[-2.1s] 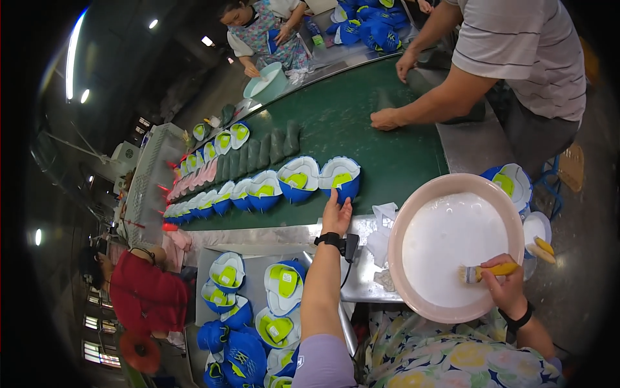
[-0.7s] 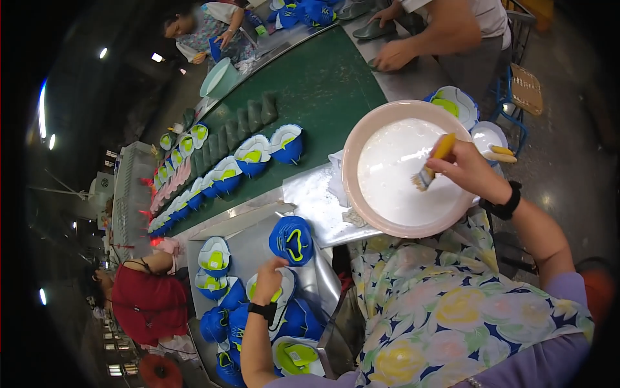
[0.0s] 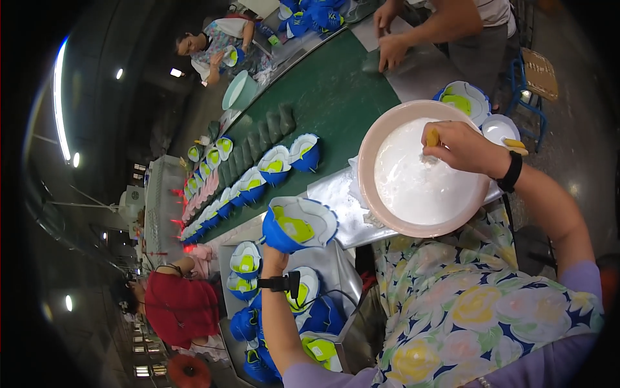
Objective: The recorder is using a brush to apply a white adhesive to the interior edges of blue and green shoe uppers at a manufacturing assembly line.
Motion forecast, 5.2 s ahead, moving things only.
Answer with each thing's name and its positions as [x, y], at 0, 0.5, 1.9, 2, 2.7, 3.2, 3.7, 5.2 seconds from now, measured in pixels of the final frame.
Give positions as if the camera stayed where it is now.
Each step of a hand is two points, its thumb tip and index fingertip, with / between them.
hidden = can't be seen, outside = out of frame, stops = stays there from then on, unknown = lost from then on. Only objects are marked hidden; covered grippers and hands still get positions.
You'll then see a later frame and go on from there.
yellow-handled glue brush: [431, 144] [397, 131] [399, 170] [400, 166] [410, 171] [427, 139] [462, 177] [464, 172]
blue and green shoe upper: [298, 223] [364, 191] [379, 222] [376, 219] [375, 208] [325, 178] [315, 143] [298, 150]
left hand: [278, 219]/[286, 209] [341, 172]/[354, 158] [354, 199]/[377, 191] [354, 200]/[377, 191] [339, 196]/[352, 175] [315, 191]/[317, 181] [321, 163]/[314, 157] [336, 343]/[329, 335]
right hand: [429, 155]/[433, 146] [394, 142]/[398, 131] [394, 190]/[396, 174] [395, 185]/[398, 170] [407, 183]/[407, 170] [423, 144]/[426, 140] [461, 177]/[461, 172] [464, 166]/[463, 166]

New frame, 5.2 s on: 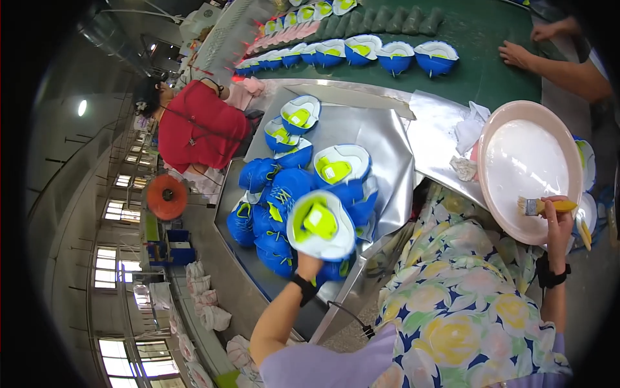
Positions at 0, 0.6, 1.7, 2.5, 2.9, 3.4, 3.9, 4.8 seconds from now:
yellow-handled glue brush: [545, 207] [547, 209] [553, 182] [566, 138] [557, 151] [543, 162] [535, 163] [554, 153]
blue and green shoe upper: [321, 226] [376, 107] [428, 144] [484, 147] [491, 130] [482, 120] [485, 117] [488, 172]
left hand: [329, 246]/[329, 234] [289, 150]/[270, 143] [424, 143]/[436, 127] [483, 113]/[493, 113] [481, 113]/[482, 93] [479, 130]/[462, 89] [478, 117]/[466, 87] [475, 136]/[491, 139]
right hand: [549, 203]/[548, 202] [551, 205]/[551, 205] [552, 182]/[554, 177] [561, 146]/[563, 140] [555, 147]/[558, 151] [538, 155]/[531, 158] [535, 157]/[531, 155] [549, 157]/[552, 158]

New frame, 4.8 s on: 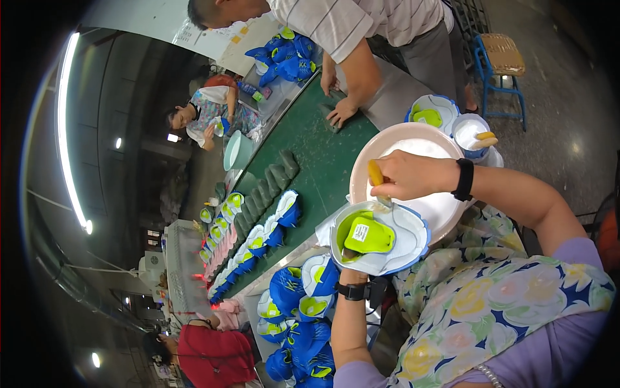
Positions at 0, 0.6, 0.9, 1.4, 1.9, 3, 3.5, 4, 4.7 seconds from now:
yellow-handled glue brush: [379, 182] [387, 204] [403, 176] [423, 181] [393, 196] [373, 162] [396, 174] [393, 173] [378, 199]
blue and green shoe upper: [378, 238] [362, 233] [321, 211] [300, 201] stops
blue and green shoe upper: [320, 275] [320, 275] [320, 275] [320, 275] [312, 257] [360, 220] [353, 211] [354, 220] [373, 229]
left hand: [346, 232]/[362, 214] [330, 237]/[339, 215] [320, 219]/[319, 215] [297, 221]/[293, 217] [302, 275]/[294, 260] [339, 226]/[338, 214] [349, 218]/[336, 207] [326, 227]/[325, 216] [361, 220]/[385, 213]
right hand: [376, 193]/[384, 184] [391, 212]/[389, 207] [406, 183]/[401, 175] [426, 184]/[422, 179] [390, 204]/[395, 197] [373, 174]/[375, 163] [387, 179]/[395, 175] [389, 178]/[389, 171] [377, 209]/[377, 199]

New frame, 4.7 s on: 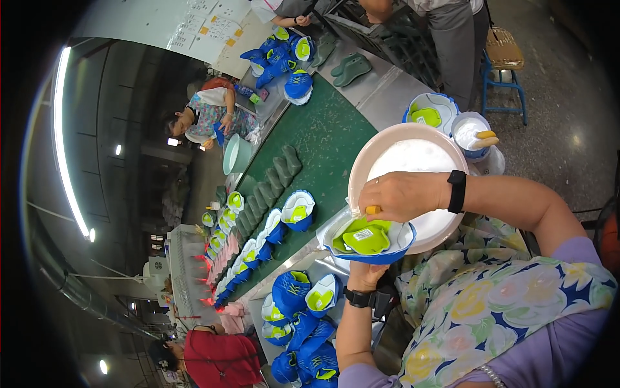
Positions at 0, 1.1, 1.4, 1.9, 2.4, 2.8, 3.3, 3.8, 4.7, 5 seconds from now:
yellow-handled glue brush: [371, 210] [362, 184] [401, 168] [451, 184] [451, 185] [451, 181] [412, 183] [394, 213] [382, 166] [386, 181]
blue and green shoe upper: [298, 210] [298, 210] [298, 210] [298, 210] [298, 210] [278, 216] [278, 224] stops
blue and green shoe upper: [368, 239] [351, 236] [307, 214] [327, 199] [314, 199] [296, 194] stops
blue and green shoe upper: [292, 293] [292, 293] [292, 293] [292, 293] [292, 293] [292, 293] [298, 294] [351, 264] [346, 223] [349, 219]
left hand: [357, 229]/[381, 220] [331, 223]/[341, 207] [316, 224]/[316, 219] [319, 221]/[319, 219] [317, 206]/[321, 207] [289, 216]/[271, 215] [284, 288]/[279, 281] [342, 256]/[339, 248] [319, 231]/[320, 211] [340, 229]/[318, 220]
right hand: [371, 221]/[370, 210] [362, 194]/[366, 184] [398, 168]/[402, 165] [452, 184]/[450, 180] [452, 186]/[450, 179] [452, 180]/[450, 176] [409, 188]/[414, 183] [398, 226]/[398, 216] [374, 172]/[385, 165] [380, 182]/[389, 181]

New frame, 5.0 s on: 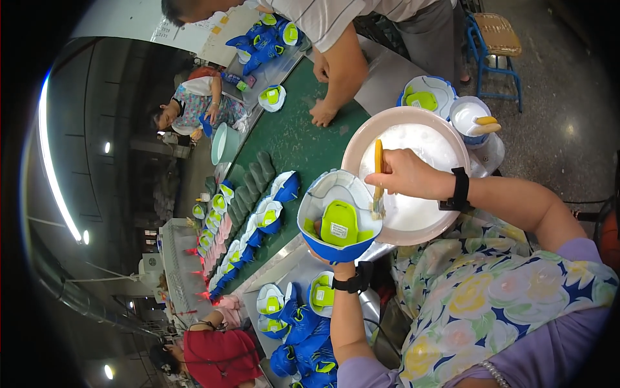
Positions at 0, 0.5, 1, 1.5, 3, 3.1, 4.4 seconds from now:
yellow-handled glue brush: [378, 177] [382, 172] [360, 179] [355, 182] [407, 167] [401, 171] [355, 168]
blue and green shoe upper: [339, 216] [350, 227] hidden hidden [286, 186] stops
blue and green shoe upper: [323, 294] [323, 294] [323, 294] [323, 294] [323, 294] [323, 294] [349, 227]
left hand: [330, 227]/[306, 217] [324, 219]/[335, 208] unknown
right hand: [371, 179]/[381, 177] [379, 180]/[379, 170] [359, 191]/[364, 178] [357, 194]/[359, 184] [406, 164]/[408, 163] [401, 169]/[404, 167] [358, 180]/[359, 167]

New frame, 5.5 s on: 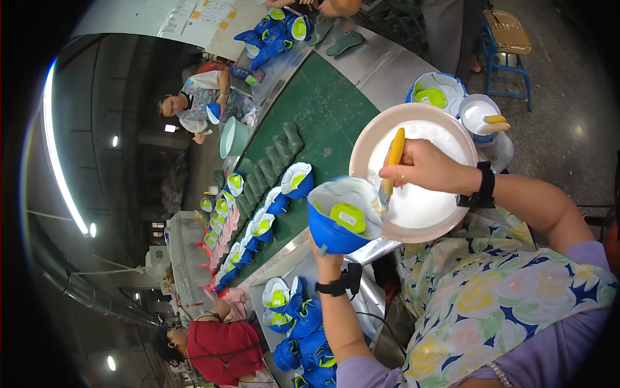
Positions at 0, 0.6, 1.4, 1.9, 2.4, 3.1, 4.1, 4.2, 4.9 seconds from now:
yellow-handled glue brush: [391, 168] [373, 195] [398, 186] [393, 146] [426, 160] [389, 192] [400, 139] [393, 141] [396, 153]
blue and green shoe upper: [345, 215] [382, 230] [366, 225] [318, 203] [305, 171] stops
blue and green shoe upper: hidden hidden [308, 316] [308, 316] [308, 316] [313, 256] [329, 235] [331, 233] [347, 199]
left hand: [333, 217]/[326, 203] [352, 213]/[373, 199] [342, 215]/[341, 200] [316, 216]/[314, 209] [318, 189]/[309, 190] [302, 266]/[297, 255] [305, 231]/[306, 215] [308, 229]/[311, 213] [331, 216]/[318, 195]
right hand: [385, 172]/[386, 168] [371, 210]/[372, 195] [396, 192]/[393, 183] [390, 144]/[394, 139] [425, 157]/[426, 152] [387, 196]/[393, 187] [402, 149]/[406, 141] [395, 153]/[398, 144] [388, 154]/[394, 154]

